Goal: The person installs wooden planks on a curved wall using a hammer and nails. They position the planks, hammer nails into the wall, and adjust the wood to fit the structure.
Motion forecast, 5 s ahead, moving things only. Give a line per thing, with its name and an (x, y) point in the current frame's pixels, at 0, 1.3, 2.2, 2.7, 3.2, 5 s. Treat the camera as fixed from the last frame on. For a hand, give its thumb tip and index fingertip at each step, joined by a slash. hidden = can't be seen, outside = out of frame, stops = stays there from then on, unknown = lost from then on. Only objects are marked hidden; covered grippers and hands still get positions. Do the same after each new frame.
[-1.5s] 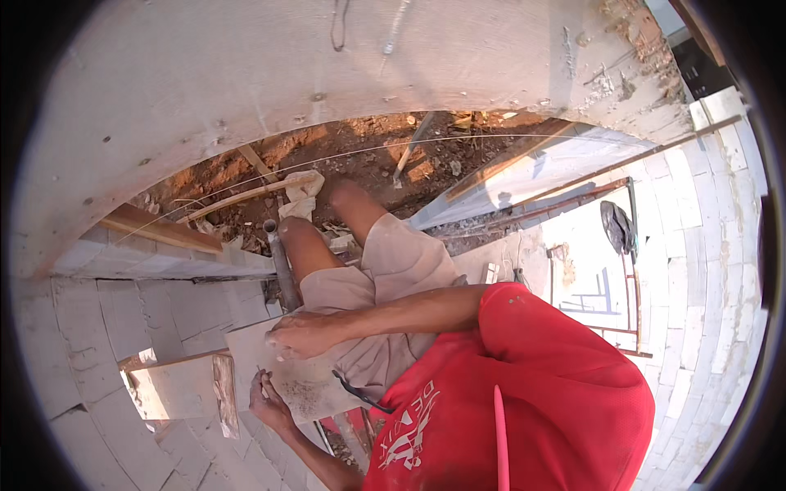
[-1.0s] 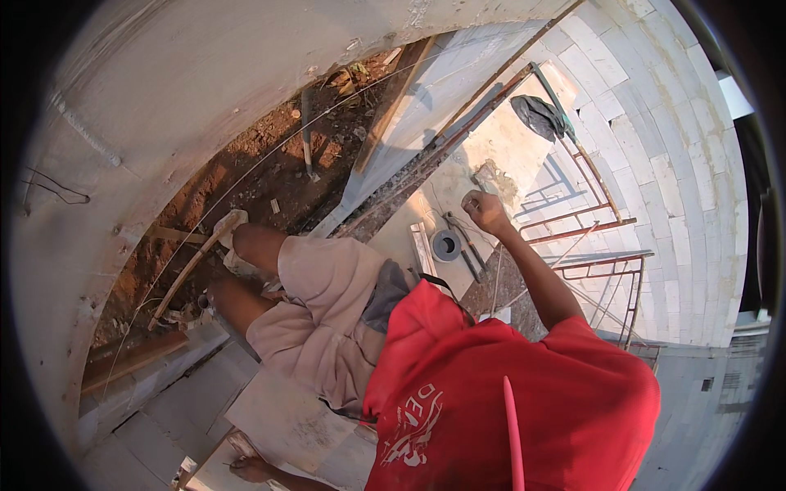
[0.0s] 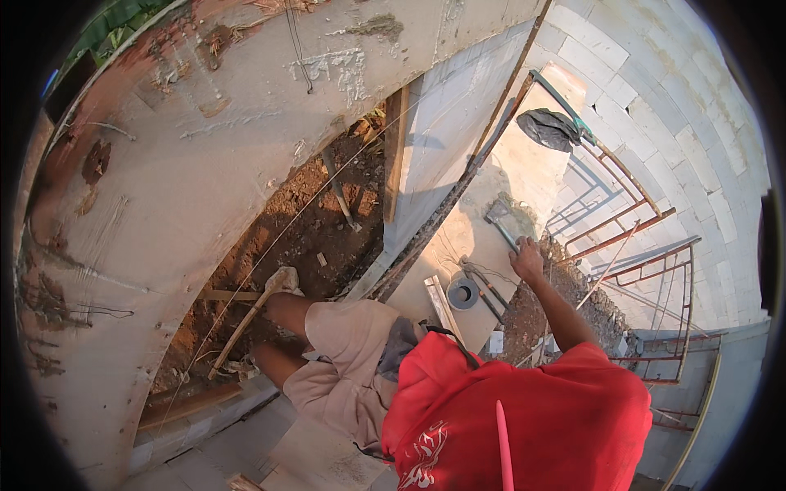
short wooden plank: (244, 484) (212, 486) outside hidden hidden hidden
left hand: outside outside outside (225, 446)/(224, 442) (183, 411)/(180, 407) unknown
right hand: (506, 255)/(513, 242) (476, 288)/(468, 266) (478, 295)/(468, 285) (493, 268)/(496, 252) (518, 229)/(522, 222) (408, 291)/(404, 271)

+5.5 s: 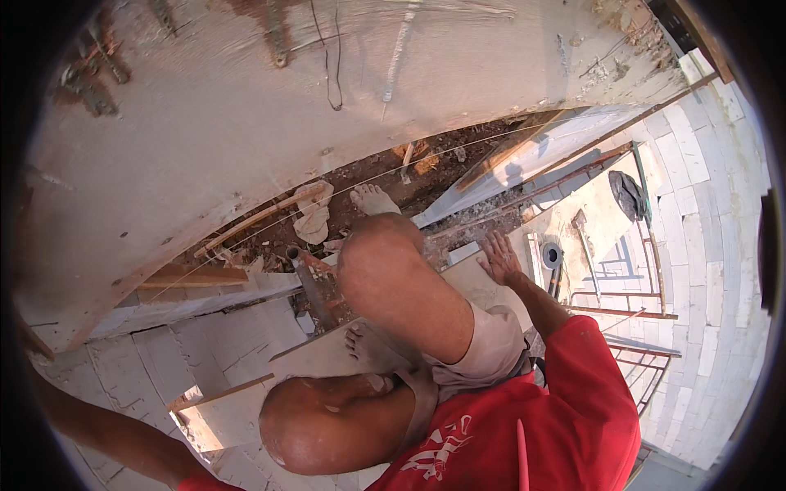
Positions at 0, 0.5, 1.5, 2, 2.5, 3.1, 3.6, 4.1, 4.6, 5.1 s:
right hand: (478, 261)/(480, 240) (524, 200)/(536, 180) (621, 442)/(607, 451) (725, 363)/(670, 387) (718, 341)/(697, 348) unknown

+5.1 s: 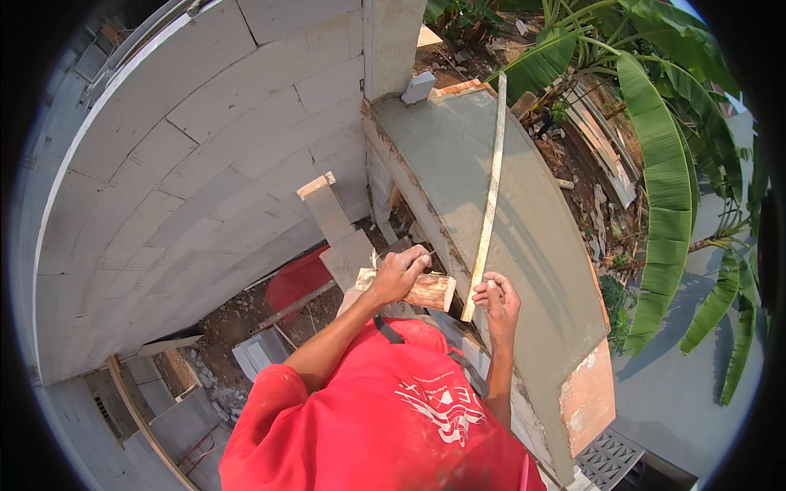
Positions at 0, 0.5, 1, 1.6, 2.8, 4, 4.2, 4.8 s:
short wooden plank: (407, 288) (400, 321) (380, 320) (371, 292) (364, 109) (367, 106) stops
steel nail: hidden (449, 306) (464, 315) hidden hidden hidden hidden (381, 106)
left hand: (425, 259)/(423, 263) (433, 307)/(421, 300) (404, 322)/(390, 306) (407, 291)/(395, 270) (352, 120)/(347, 109) (365, 113)/(360, 101) (370, 109)/(364, 99) (368, 107)/(361, 95)
right hand: (489, 281)/(485, 274) (461, 303)/(457, 302) (472, 315)/(464, 311) (419, 282)/(420, 273) (391, 193)/(389, 192) (385, 111)/(385, 112) stops

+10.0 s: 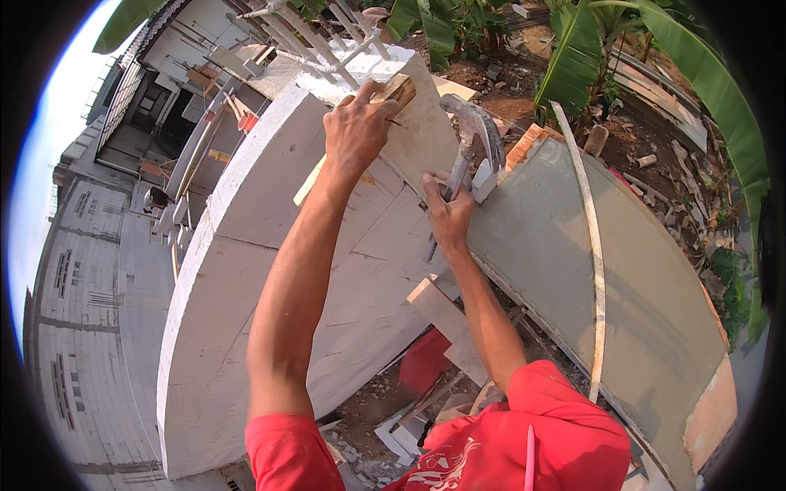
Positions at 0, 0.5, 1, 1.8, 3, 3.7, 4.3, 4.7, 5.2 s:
short wooden plank: (359, 135) (361, 130) (361, 128) (369, 114) (370, 115) (372, 114) (377, 113) (380, 113) (384, 109)
claw hammer with metal handle: (459, 172) (432, 125) (445, 113) (441, 102) (451, 179) (452, 195) (466, 191) (433, 175) (477, 209)
steel nail: (395, 123) (395, 121) hidden hidden (417, 105) stops
left hand: (385, 116)/(392, 112) (384, 118)/(391, 110) (382, 117)/(398, 95) (368, 125)/(395, 111) (370, 125)/(398, 110) (375, 124)/(401, 108) (381, 118)/(383, 86) stops
right hand: (425, 177)/(426, 177) (396, 134)/(404, 134) (415, 115)/(414, 120) (416, 106)/(414, 115) (450, 190)/(429, 212) (454, 192)/(426, 213) (475, 197)/(439, 215) (443, 190)/(418, 212) (473, 216)/(433, 212)

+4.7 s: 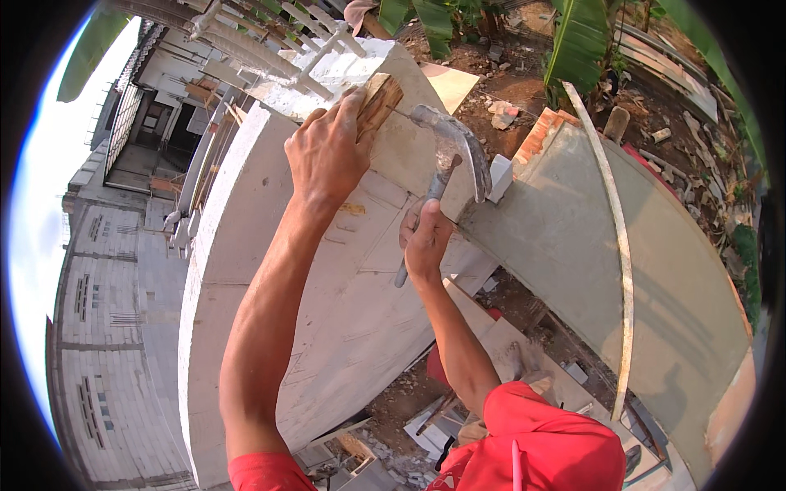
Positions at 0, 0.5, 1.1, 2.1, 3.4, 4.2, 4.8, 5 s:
claw hammer with metal handle: (435, 191) (490, 232) (418, 183) (447, 231) (420, 182) (422, 180) (521, 305) (435, 182)
right hand: (447, 213)/(422, 234) (485, 245)/(439, 237) (441, 219)/(415, 223) (444, 242)/(411, 232) (445, 210)/(418, 227) (448, 207)/(422, 228) (507, 285)/(453, 252) (465, 211)/(428, 227)

